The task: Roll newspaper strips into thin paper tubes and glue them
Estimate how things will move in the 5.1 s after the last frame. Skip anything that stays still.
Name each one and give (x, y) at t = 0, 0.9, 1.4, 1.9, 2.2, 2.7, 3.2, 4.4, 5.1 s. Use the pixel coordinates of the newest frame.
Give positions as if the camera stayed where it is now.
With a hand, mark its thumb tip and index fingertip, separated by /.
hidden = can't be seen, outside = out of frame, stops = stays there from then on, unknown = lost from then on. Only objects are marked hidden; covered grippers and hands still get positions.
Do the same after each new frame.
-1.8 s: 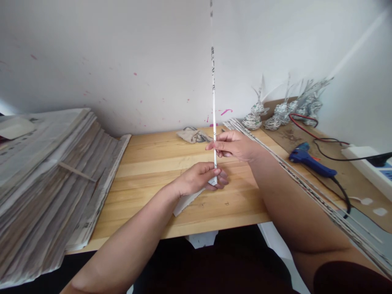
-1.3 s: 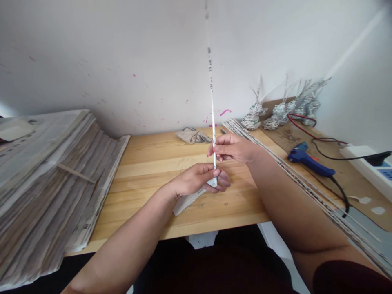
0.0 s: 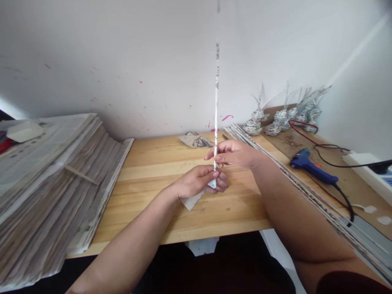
rolled newspaper tube: (217, 96) (209, 101) (210, 100) (215, 99) (211, 101) (211, 99) (212, 99) (217, 101) (217, 100)

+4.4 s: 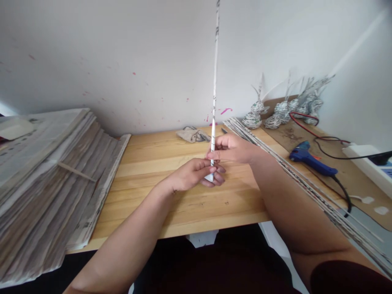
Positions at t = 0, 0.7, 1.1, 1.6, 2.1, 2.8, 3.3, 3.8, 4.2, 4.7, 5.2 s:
rolled newspaper tube: (214, 91) (215, 90) (217, 92) (214, 91) (214, 90) (269, 74) (264, 123) (253, 141) (257, 166) (255, 179) (205, 153)
left hand: (219, 169)/(225, 173) (219, 170)/(223, 174) (218, 172)/(225, 176) (219, 170)/(223, 174) (219, 171)/(222, 173) (206, 150)/(202, 147) (190, 139)/(189, 140) (180, 136)/(180, 137) stops
right hand: (208, 158)/(210, 157) (207, 157)/(214, 155) (212, 160)/(209, 161) (206, 157)/(213, 155) (211, 160)/(208, 159) (206, 139)/(211, 141) (201, 134)/(207, 140) (184, 169)/(181, 170) (200, 153)/(194, 143) (200, 153)/(196, 152) (198, 153)/(197, 154)

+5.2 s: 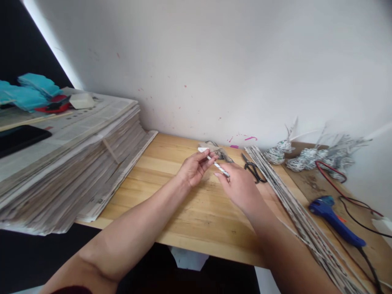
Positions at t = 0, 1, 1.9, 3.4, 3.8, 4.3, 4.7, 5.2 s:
rolled newspaper tube: (225, 173) (219, 167) (246, 196) (243, 243) (245, 243) (247, 241) stops
blue hot glue gun: (332, 219) (332, 219) (332, 219) (330, 210) (317, 194) (296, 187) (279, 181) (279, 182)
left hand: (208, 151)/(209, 151) (211, 154)/(214, 149) (216, 157)/(218, 149) (224, 171)/(227, 170) (226, 173)/(231, 172) (231, 176)/(235, 176) stops
right hand: (220, 171)/(217, 171) (222, 170)/(218, 179) (213, 151)/(213, 154) (336, 222)/(328, 209) (306, 199)/(306, 187) unknown

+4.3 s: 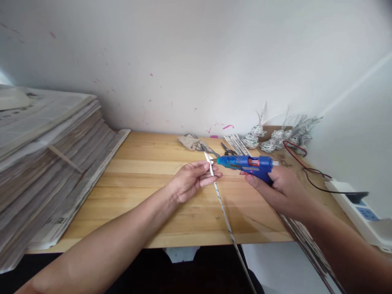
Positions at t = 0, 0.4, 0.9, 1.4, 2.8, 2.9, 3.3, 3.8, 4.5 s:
rolled newspaper tube: (228, 225) (228, 225) (227, 224) (227, 224) (227, 225) (228, 229) (229, 229) (229, 229) (214, 207)
blue hot glue gun: (265, 167) (250, 164) (250, 165) (249, 164) (264, 182) (270, 183) (303, 184) (287, 178) (294, 183)
left hand: (209, 165)/(214, 165) (210, 166)/(214, 166) (210, 166)/(215, 166) (211, 168)/(215, 167) (210, 167)/(214, 164) (209, 167)/(214, 165) (208, 168)/(213, 165) (208, 167)/(212, 164) (197, 148)/(201, 153)

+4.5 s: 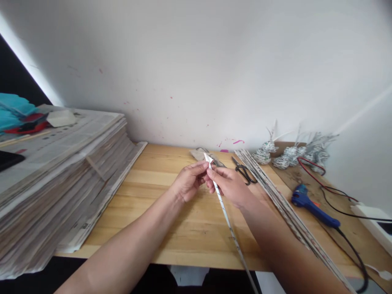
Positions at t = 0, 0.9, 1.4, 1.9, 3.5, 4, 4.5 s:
rolled newspaper tube: (229, 225) (239, 231) (242, 229) (234, 230) (236, 232) (238, 230) (234, 231)
left hand: (211, 164)/(215, 168) (214, 166)/(216, 169) (214, 165)/(211, 170) (215, 168)/(215, 170) (214, 166)/(216, 168) (217, 170)/(218, 168) (216, 169)/(217, 168)
right hand: (208, 169)/(208, 180) (215, 170)/(212, 186) (213, 177)/(210, 186) (217, 173)/(214, 191) (213, 173)/(208, 192) (218, 171)/(214, 190) (216, 171)/(209, 194)

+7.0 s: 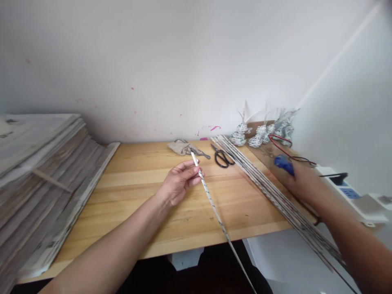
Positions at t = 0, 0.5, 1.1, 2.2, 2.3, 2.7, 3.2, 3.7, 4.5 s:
rolled newspaper tube: (220, 222) (220, 225) (219, 224) (221, 222) (222, 222) (222, 225) (215, 223) (220, 219) (207, 192)
blue hot glue gun: (285, 166) (236, 183) (231, 182) (278, 171) (279, 171) (279, 179) (274, 180) stops
left hand: (198, 169)/(197, 163) (203, 172)/(201, 166) (203, 173)/(202, 167) (203, 173)/(200, 167) (203, 173)/(200, 167) (203, 172)/(200, 166) (197, 168)/(194, 165) (192, 160)/(195, 160) (195, 164)/(196, 164)
right hand: (286, 172)/(282, 167) (244, 187)/(233, 174) (241, 187)/(231, 174) (289, 175)/(284, 165) (289, 176)/(282, 165) (286, 183)/(278, 167) (201, 196)/(202, 205) (209, 191)/(206, 201) (206, 194)/(205, 202)

